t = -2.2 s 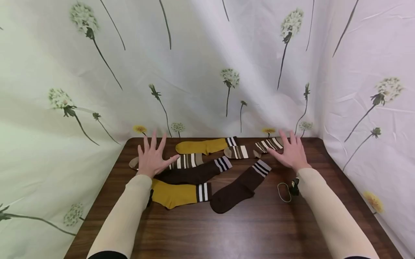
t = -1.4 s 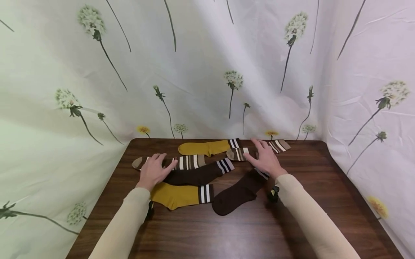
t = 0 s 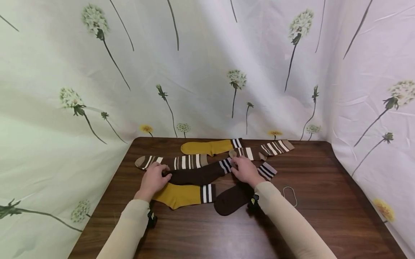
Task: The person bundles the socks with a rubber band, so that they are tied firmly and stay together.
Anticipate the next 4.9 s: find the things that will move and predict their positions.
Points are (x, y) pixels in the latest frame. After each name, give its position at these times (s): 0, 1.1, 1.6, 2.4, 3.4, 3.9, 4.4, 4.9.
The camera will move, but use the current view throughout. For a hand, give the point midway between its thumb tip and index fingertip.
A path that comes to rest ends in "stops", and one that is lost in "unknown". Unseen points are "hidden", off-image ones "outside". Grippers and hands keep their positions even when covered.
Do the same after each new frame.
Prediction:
dark brown sock with striped cuff: (200, 174) (202, 173) (205, 172) (218, 171) (240, 178) (243, 185) (246, 189) (247, 190)
left hand: (162, 173) (163, 168) (166, 167) (180, 173) (203, 190) (209, 199) (213, 204) (213, 204)
right hand: (222, 167) (226, 163) (231, 159) (245, 152) (261, 151) (262, 154) (262, 158) (263, 164)

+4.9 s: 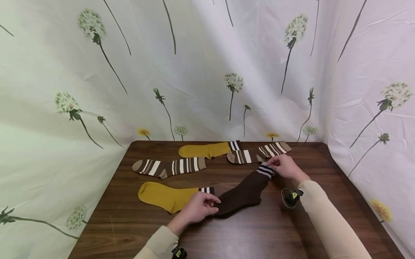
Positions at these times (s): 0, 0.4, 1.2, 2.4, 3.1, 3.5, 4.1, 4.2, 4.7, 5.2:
dark brown sock with striped cuff: (245, 192) (245, 192) (244, 193) (238, 188) (232, 187) (228, 186) (224, 185) stops
mustard yellow sock with striped cuff: (175, 199) (175, 199) (175, 199) (166, 193) (162, 192) (160, 192) (156, 192) stops
left hand: (211, 207) (212, 209) (211, 206) (198, 190) (191, 184) (188, 182) (182, 181) (182, 181) (181, 182) (170, 180)
right hand: (261, 166) (262, 170) (261, 171) (259, 175) (256, 180) (253, 181) (249, 180) (248, 181) (247, 183) (243, 176)

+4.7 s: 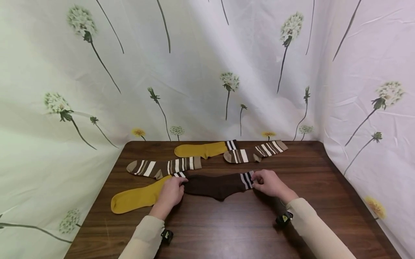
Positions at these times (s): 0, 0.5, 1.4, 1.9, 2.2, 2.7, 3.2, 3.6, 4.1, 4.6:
dark brown sock with striped cuff: (219, 186) (218, 187) (228, 183) stops
mustard yellow sock with striped cuff: (149, 194) (149, 194) (149, 194) (149, 194) (153, 195) (154, 194) (153, 193) (152, 191) (147, 186) (158, 185)
left hand: (177, 183) (166, 181) (132, 187) (114, 192) (110, 195) (108, 197) (111, 194) (109, 188) (105, 181) (114, 180)
right hand: (244, 182) (240, 175) (210, 173) (192, 174) (186, 175) (179, 177) (174, 179) (172, 175) (171, 169) (184, 169)

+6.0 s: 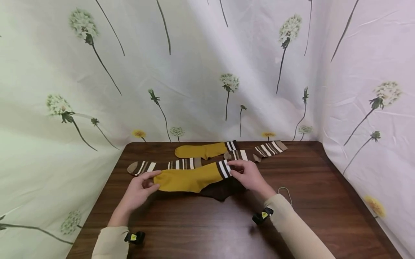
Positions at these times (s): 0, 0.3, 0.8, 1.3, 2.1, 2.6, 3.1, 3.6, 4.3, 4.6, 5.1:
mustard yellow sock with striped cuff: (193, 179) (201, 178) (212, 179) (218, 182) (221, 185) stops
left hand: (153, 178) (161, 177) (170, 177) (176, 179) stops
right hand: (220, 168) (228, 168) (239, 168) (246, 171) (247, 175) (245, 177) (245, 179) stops

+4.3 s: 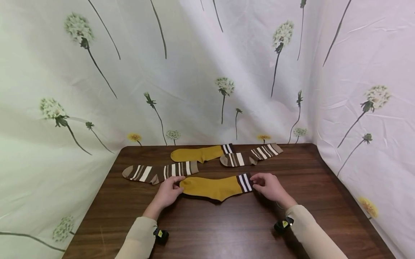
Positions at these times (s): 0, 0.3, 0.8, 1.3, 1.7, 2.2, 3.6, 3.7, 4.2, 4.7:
left hand: (176, 183) (176, 184) (175, 184) (175, 184) (173, 178) (171, 171) (169, 158) (169, 158) (170, 156) (172, 156)
right hand: (243, 183) (243, 184) (244, 184) (244, 184) (241, 174) (231, 168) (224, 155) stops

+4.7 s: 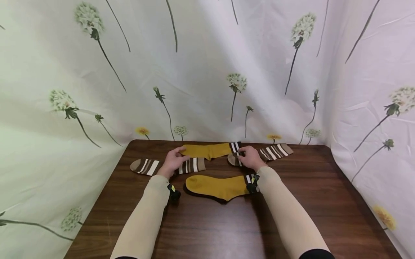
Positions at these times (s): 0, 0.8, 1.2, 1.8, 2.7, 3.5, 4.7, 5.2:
mustard yellow sock with striped cuff: (209, 151) (209, 151) (209, 155) (213, 161) (217, 169) (219, 177) (222, 186) (221, 187)
left hand: (179, 152) (176, 151) (174, 150) (177, 152) (180, 161) (180, 167) (182, 176) (181, 175)
right hand: (229, 153) (232, 144) (234, 145) (239, 149) (244, 160) (248, 168) (252, 179) (251, 182)

